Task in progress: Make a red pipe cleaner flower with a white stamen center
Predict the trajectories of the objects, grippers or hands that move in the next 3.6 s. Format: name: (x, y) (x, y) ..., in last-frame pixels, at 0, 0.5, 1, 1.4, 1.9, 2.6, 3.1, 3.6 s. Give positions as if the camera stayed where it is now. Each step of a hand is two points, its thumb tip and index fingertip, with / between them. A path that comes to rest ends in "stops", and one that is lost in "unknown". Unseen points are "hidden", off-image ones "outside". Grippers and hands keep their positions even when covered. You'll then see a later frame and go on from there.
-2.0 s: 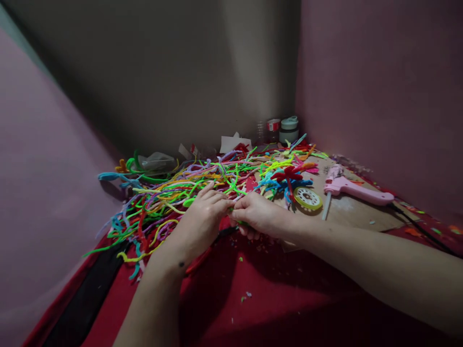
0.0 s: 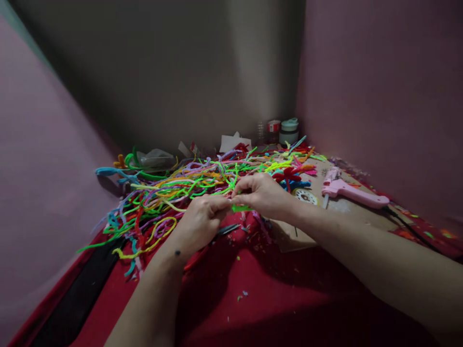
bright green pipe cleaner bundle: (236, 205) (229, 186) (231, 197) (230, 209) (216, 184) (218, 197) (217, 207) (216, 210)
left hand: (227, 209)/(229, 223) (224, 192)/(229, 194) (227, 202)/(230, 210) (219, 207)/(224, 219) (184, 182)/(179, 171) (224, 189)/(215, 203) (213, 190)/(209, 196) (208, 192)/(207, 195)
right hand: (232, 198)/(234, 202) (231, 195)/(228, 203) (234, 194)/(234, 199) (231, 210)/(233, 216) (231, 195)/(236, 203) (224, 208)/(231, 220) (230, 218)/(241, 226) (230, 227)/(234, 237)

